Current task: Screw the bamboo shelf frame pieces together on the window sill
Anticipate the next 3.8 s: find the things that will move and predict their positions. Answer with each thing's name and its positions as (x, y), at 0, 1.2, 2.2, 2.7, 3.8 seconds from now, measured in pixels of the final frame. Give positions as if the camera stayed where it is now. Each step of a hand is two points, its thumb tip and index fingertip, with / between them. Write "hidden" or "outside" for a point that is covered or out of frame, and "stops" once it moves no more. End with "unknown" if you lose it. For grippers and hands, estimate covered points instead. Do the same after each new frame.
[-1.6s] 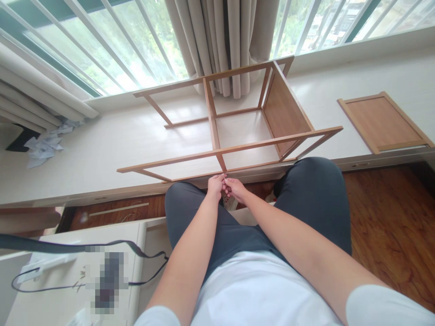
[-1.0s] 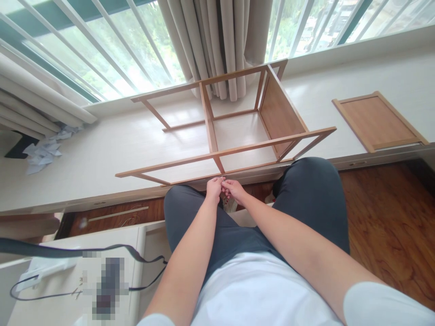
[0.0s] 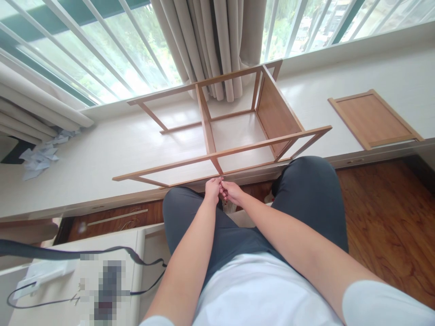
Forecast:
small metal hex key: (220, 183) (210, 176) (210, 169) stops
left hand: (223, 177)/(223, 178) (212, 172)/(216, 173) (211, 164)/(217, 167) stops
right hand: (219, 180)/(220, 188) (209, 178)/(211, 188) (207, 171)/(210, 182) stops

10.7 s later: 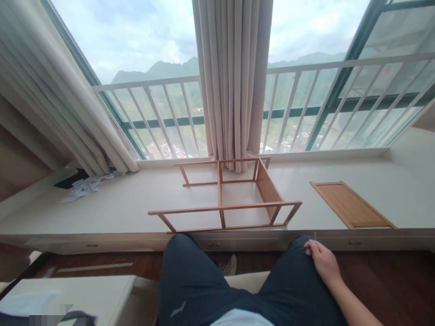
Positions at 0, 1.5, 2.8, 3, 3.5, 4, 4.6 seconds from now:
bamboo shelf frame: (232, 194) (232, 194) (232, 194) (232, 194) (227, 192) (223, 192) (222, 195)
right hand: (311, 240)/(308, 249) (314, 243)/(313, 241) (269, 230)/(269, 228) (270, 228)/(269, 228) (289, 222)/(293, 227) (276, 230)/(272, 227) (282, 184)/(287, 175)

